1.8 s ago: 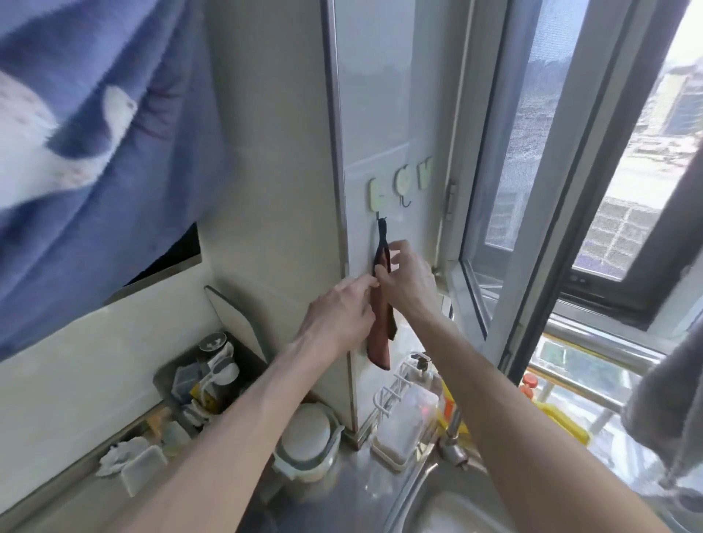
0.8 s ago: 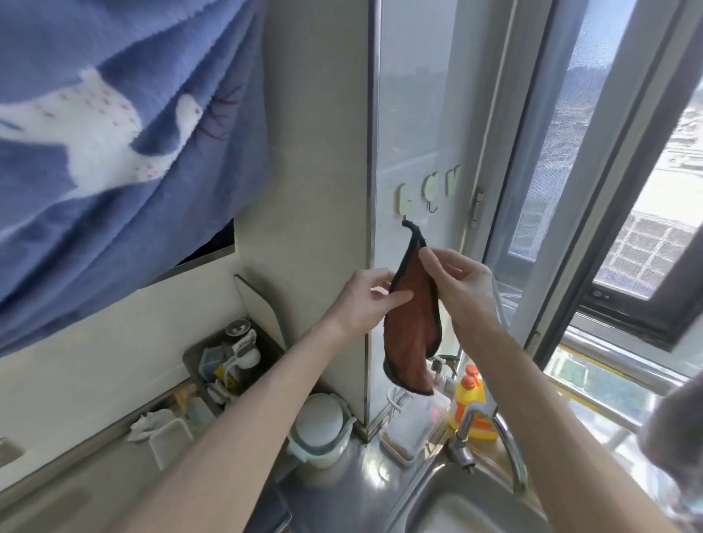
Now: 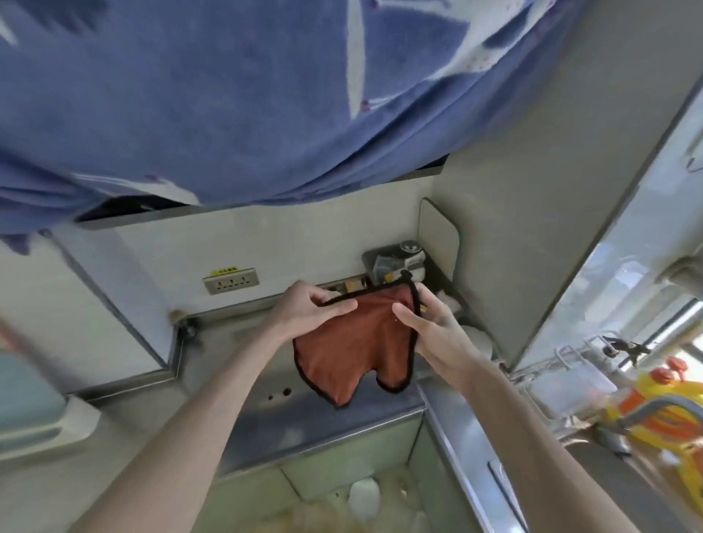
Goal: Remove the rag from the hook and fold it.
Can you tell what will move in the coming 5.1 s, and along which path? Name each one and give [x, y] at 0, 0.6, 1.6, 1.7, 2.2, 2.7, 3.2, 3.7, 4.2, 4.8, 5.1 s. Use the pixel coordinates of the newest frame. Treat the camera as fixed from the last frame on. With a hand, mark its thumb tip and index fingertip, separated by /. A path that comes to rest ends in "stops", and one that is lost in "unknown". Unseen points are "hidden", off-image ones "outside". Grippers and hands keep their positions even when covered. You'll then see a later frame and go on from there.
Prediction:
red-brown rag with black trim: [357, 339] [288, 339] [236, 358] [239, 356] [241, 336] [238, 335] [253, 330] [254, 335] [250, 335] [217, 313] [242, 352]
left hand: [358, 299]/[319, 315] [254, 322]/[265, 318] [197, 338]/[201, 329] [205, 356]/[208, 333] [200, 340]/[201, 336] [192, 311]/[205, 319] [210, 332]/[219, 332] [202, 321]/[220, 335] [222, 335]/[235, 336] [218, 310]/[229, 312] [227, 333]/[235, 338]
right hand: [393, 307]/[389, 296] [318, 300]/[310, 308] [281, 355]/[273, 324] [284, 340]/[279, 328] [281, 303]/[280, 308] [275, 297]/[277, 307] [292, 304]/[303, 305] [287, 303]/[292, 310] [284, 309]/[283, 313] [228, 336]/[211, 331] [253, 347]/[260, 343]

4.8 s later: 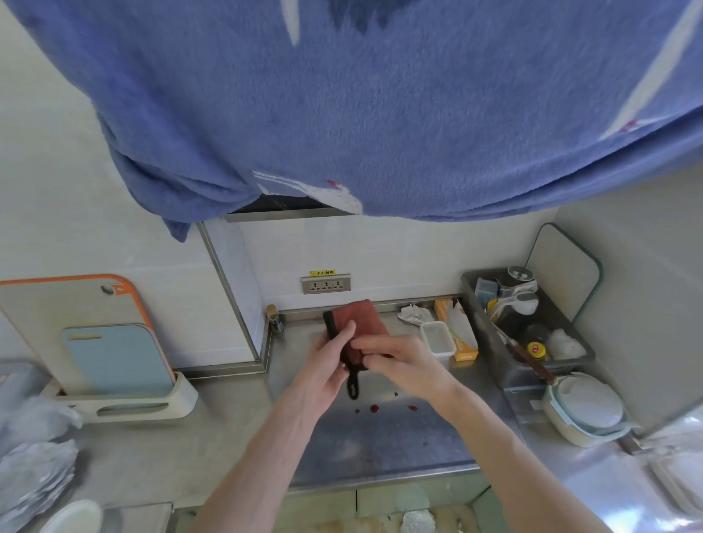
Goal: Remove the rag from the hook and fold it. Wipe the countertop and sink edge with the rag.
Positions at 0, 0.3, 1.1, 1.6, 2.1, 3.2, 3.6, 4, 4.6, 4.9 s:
red-brown rag with black trim: [356, 327] [367, 370] [339, 429] [337, 432] [392, 396] [429, 415] [402, 391] [443, 392] [454, 405] [381, 384]
left hand: [358, 324]/[360, 326] [356, 348]/[359, 353] [324, 422]/[322, 405] [296, 425]/[310, 404] [340, 445]/[342, 397] [343, 438]/[339, 390] [343, 438]/[340, 390] [343, 438]/[340, 390] [344, 436]/[340, 388] [345, 436]/[328, 382]
right hand: [371, 356]/[353, 348] [378, 367]/[381, 362] [355, 420]/[353, 400] [315, 458]/[322, 435] [373, 407]/[378, 392] [418, 429]/[416, 408] [391, 402]/[395, 384] [429, 394]/[436, 380] [440, 409]/[449, 396] [367, 393]/[374, 377]

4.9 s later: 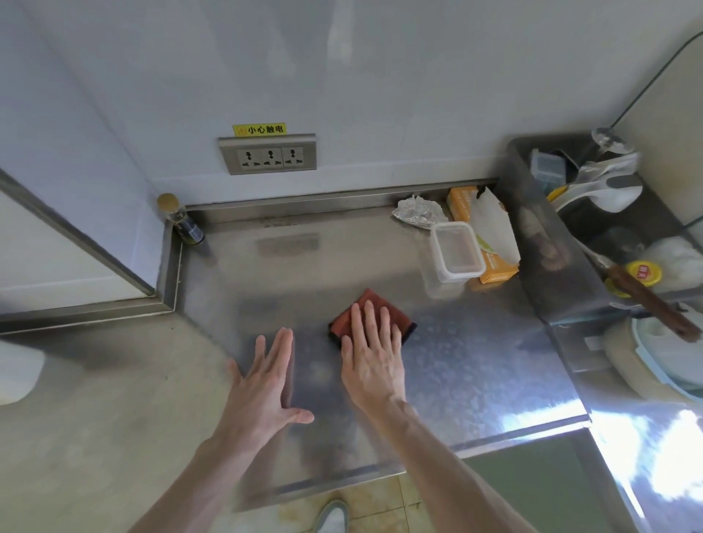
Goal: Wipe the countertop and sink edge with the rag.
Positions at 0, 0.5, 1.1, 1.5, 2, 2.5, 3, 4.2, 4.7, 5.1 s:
red-brown rag with black trim: [371, 323] [461, 343] [335, 377] [481, 402] [442, 357] [239, 434] [423, 383] outside outside [675, 473]
left hand: [316, 413]/[284, 326] [303, 422]/[272, 335] [306, 424]/[276, 335] [323, 425]/[286, 341] [257, 404]/[236, 355] [207, 407]/[221, 370] [360, 420]/[362, 367] [559, 436]/[571, 417] [594, 440]/[591, 415] [581, 435]/[561, 400]
right hand: [349, 339]/[360, 312] [445, 361]/[444, 330] [318, 401]/[313, 365] [466, 423]/[456, 385] [417, 370]/[420, 337] [216, 473]/[206, 436] [406, 405]/[398, 369] [692, 479]/[700, 442] outside [645, 473]/[649, 437]

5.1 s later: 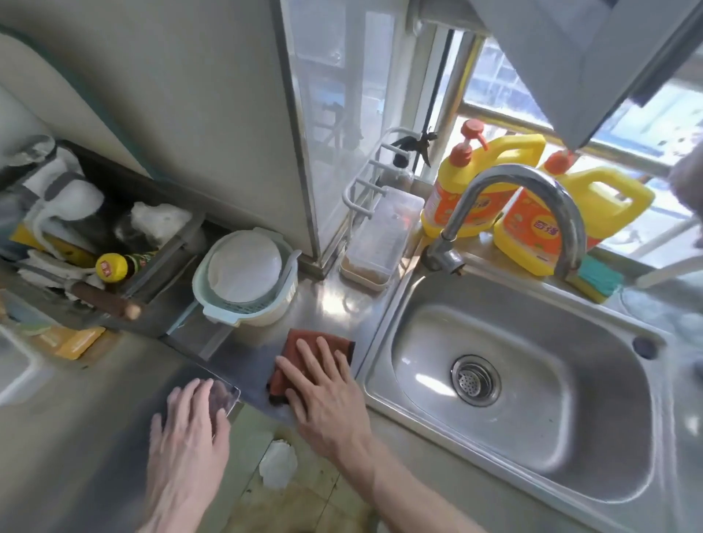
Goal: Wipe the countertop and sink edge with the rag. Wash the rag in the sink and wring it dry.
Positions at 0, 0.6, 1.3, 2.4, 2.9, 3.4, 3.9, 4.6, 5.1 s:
red-brown rag with black trim: [311, 365] [421, 444] [614, 531] [654, 382] [625, 498] [397, 374] [490, 339] [527, 347] [529, 342]
left hand: [219, 420]/[206, 395] [295, 388]/[314, 361] [382, 403]/[408, 376] [407, 390]/[444, 357] [425, 367]/[452, 341] [375, 329]/[396, 309] [447, 299]/[457, 289] [475, 271]/[467, 283] [469, 271]/[460, 277]
right hand: [288, 391]/[280, 357] [413, 472]/[403, 457] outside/[589, 511] [645, 399]/[631, 383] [619, 498]/[594, 481] [372, 396]/[383, 366] [513, 319]/[487, 316] [573, 329]/[518, 325] [571, 323]/[520, 320]

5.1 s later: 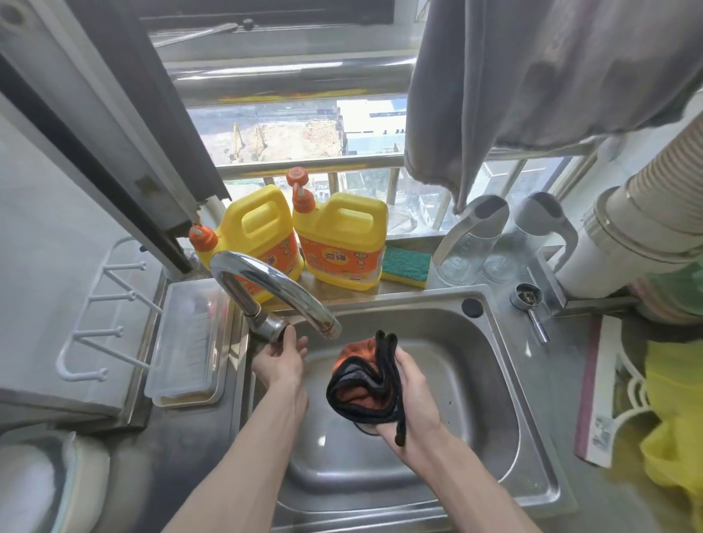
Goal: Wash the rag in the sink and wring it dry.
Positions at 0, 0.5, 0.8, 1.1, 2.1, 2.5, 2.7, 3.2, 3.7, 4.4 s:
red-brown rag with black trim: [366, 380] [353, 384] [352, 387] [355, 387] [369, 377] [356, 381] [356, 403] [371, 393] [368, 362] [378, 369]
left hand: [294, 329]/[293, 335] [290, 332]/[294, 334] [302, 331]/[299, 342] [353, 374]/[355, 370] [348, 383]/[364, 364] [361, 358]/[377, 367] [356, 360]/[378, 364] [362, 355]/[380, 378] [329, 372]/[335, 361] [341, 385]/[349, 373]
right hand: [388, 342]/[353, 358] [371, 345]/[339, 360] [378, 343]/[341, 361] [359, 352]/[344, 370] [380, 378]/[373, 358] [343, 370]/[346, 365] [351, 358]/[346, 364] [379, 349]/[361, 363] [398, 357]/[396, 341] [413, 346]/[401, 342]

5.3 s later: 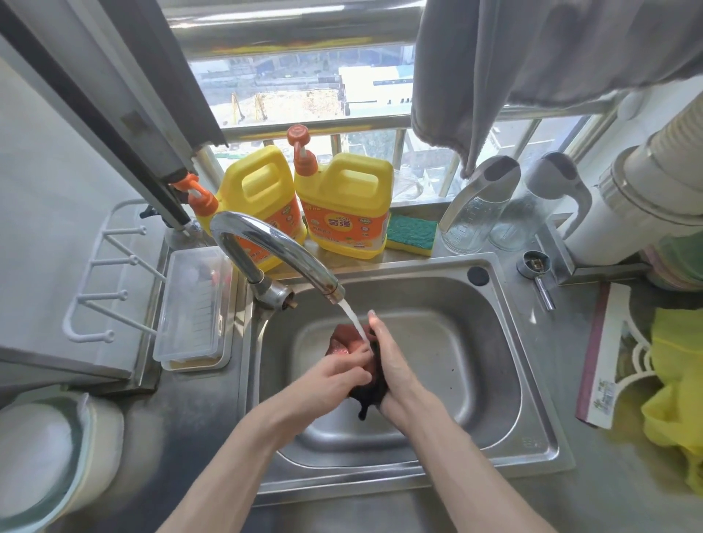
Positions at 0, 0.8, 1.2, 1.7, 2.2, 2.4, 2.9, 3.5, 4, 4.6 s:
red-brown rag with black trim: [362, 366] [357, 361] [349, 349] [365, 367] [375, 354] [360, 350] [372, 355] [373, 358] [377, 356] [356, 361]
left hand: [365, 377]/[395, 357] [338, 348]/[356, 337] [366, 336]/[379, 339] [373, 322]/[382, 342] [369, 313]/[367, 335] [362, 331]/[348, 334] [371, 340]/[366, 339] [349, 334]/[349, 332] [353, 334]/[375, 349] [344, 334]/[375, 340]
right hand: [364, 313]/[342, 340] [369, 329]/[363, 339] [335, 343]/[344, 339] [375, 298]/[367, 343] [374, 303]/[360, 327] [365, 331]/[364, 331] [373, 312]/[371, 328] [393, 336]/[386, 329] [386, 317]/[375, 317] [338, 362]/[339, 354]

